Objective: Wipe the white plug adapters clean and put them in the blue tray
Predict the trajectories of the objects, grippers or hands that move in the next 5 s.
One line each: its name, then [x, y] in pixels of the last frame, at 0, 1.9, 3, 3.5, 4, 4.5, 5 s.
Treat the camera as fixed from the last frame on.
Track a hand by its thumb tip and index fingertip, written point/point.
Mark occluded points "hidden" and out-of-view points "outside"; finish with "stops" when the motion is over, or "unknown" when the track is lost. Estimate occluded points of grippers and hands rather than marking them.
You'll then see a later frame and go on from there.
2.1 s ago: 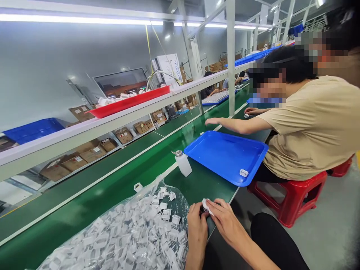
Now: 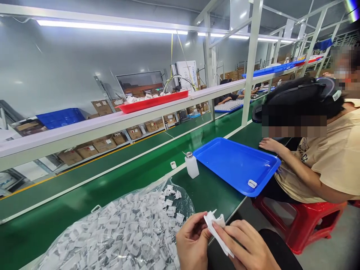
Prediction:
white wiping cloth: [218, 231] [232, 238] [236, 210] [226, 213] [218, 217] stops
white plug adapter: [209, 219] [216, 234] [207, 220] [213, 214] [211, 217] stops
left hand: [214, 226]/[207, 216] [220, 243]/[216, 228] [208, 224]/[207, 218] [210, 218]/[210, 206] [210, 220]/[213, 214] stops
right hand: [227, 245]/[215, 224] [232, 236]/[221, 231] [239, 215]/[233, 217] [227, 211]/[224, 218] [215, 214]/[224, 225] [215, 214]/[222, 223] [214, 215]/[221, 223]

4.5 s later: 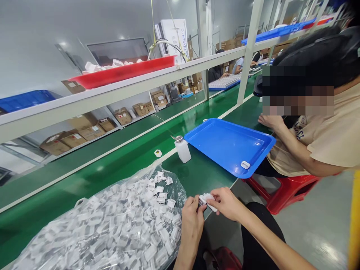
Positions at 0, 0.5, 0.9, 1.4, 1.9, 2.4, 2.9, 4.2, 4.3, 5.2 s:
white wiping cloth: [209, 201] [209, 201] [209, 202] [209, 201] [209, 201] [228, 208] [228, 227] [202, 188] [199, 195] [200, 199]
white plug adapter: [201, 201] [201, 202] [202, 201] [202, 201] [201, 201] [208, 217] [210, 230] [196, 202] stops
left hand: [201, 205]/[204, 199] [200, 206]/[203, 198] [200, 206]/[204, 197] [201, 206]/[205, 199] [202, 207]/[206, 201] [210, 227]/[202, 205] [208, 232]/[219, 239] [199, 203]/[200, 205] [199, 204]/[200, 210] [199, 208]/[199, 210]
right hand: [205, 199]/[212, 206] [205, 200]/[212, 207] [205, 201]/[212, 207] [205, 201]/[210, 207] [204, 201]/[207, 204] [228, 207]/[223, 210] [224, 232]/[217, 226] [198, 189]/[199, 193] [196, 194]/[198, 197] [196, 198]/[200, 200]

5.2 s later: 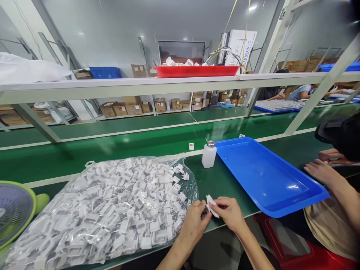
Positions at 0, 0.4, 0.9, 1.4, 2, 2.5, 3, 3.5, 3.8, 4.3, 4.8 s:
white wiping cloth: [212, 205] [212, 208] [214, 204] [218, 199] [234, 228] [246, 220] [258, 226] [286, 246] outside [318, 234] [296, 226]
white plug adapter: [206, 208] [206, 210] [208, 206] [206, 204] [216, 224] [219, 235] [227, 234] [248, 205] [261, 180] [276, 193] [266, 192]
left hand: [210, 214]/[209, 216] [210, 214]/[210, 216] [211, 213]/[209, 217] [210, 208]/[211, 209] [218, 231]/[224, 236] [210, 236]/[227, 234] [234, 246]/[231, 229] [253, 210]/[253, 205] [269, 178]/[265, 175] [285, 198]/[275, 186] [275, 197]/[268, 185]
right hand: [209, 203]/[212, 207] [209, 205]/[212, 209] [211, 202]/[213, 206] [219, 196]/[217, 197] [232, 230]/[228, 223] [251, 226]/[245, 217] [257, 229]/[251, 220] [300, 246]/[285, 234] outside/[326, 255] [325, 233]/[306, 220] [302, 226]/[285, 214]

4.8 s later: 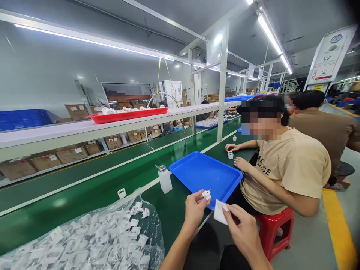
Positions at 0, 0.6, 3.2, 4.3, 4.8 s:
white wiping cloth: [222, 211] [218, 222] [184, 184] hidden hidden
small white dispenser bottle: [165, 180] [165, 180] [165, 173] [165, 182] [166, 182]
left hand: [210, 196]/[207, 189] [179, 184]/[177, 185] [162, 177]/[173, 164] [170, 181]/[166, 176] [151, 239]/[150, 233]
right hand: [222, 209]/[216, 206] [219, 220]/[213, 217] [186, 174]/[184, 174] unknown

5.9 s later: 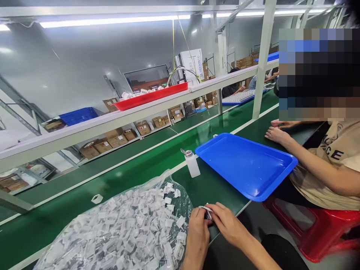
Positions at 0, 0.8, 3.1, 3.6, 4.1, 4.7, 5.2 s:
white wiping cloth: [206, 211] [237, 222] [234, 236] hidden hidden [225, 222] [225, 218]
white plug adapter: [206, 215] [214, 216] [221, 250] [216, 248] [222, 251] [215, 239] [215, 236]
left hand: [203, 224]/[211, 220] [212, 223]/[215, 212] [231, 261]/[224, 234] [228, 255]/[218, 233] [233, 261]/[221, 236] [213, 235]/[218, 237] [214, 233]/[218, 233]
right hand: [213, 214]/[204, 209] [238, 220]/[231, 218] [235, 240]/[225, 227] unknown

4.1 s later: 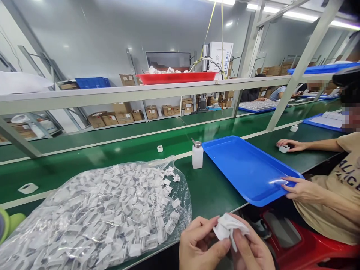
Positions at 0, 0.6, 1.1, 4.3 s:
white wiping cloth: hidden [226, 209] [226, 206] [258, 195]
white plug adapter: [221, 231] [215, 219] [214, 218] [201, 187]
left hand: [231, 240]/[222, 219] [214, 216]/[218, 219] [213, 215]/[218, 216] [196, 191]/[201, 186]

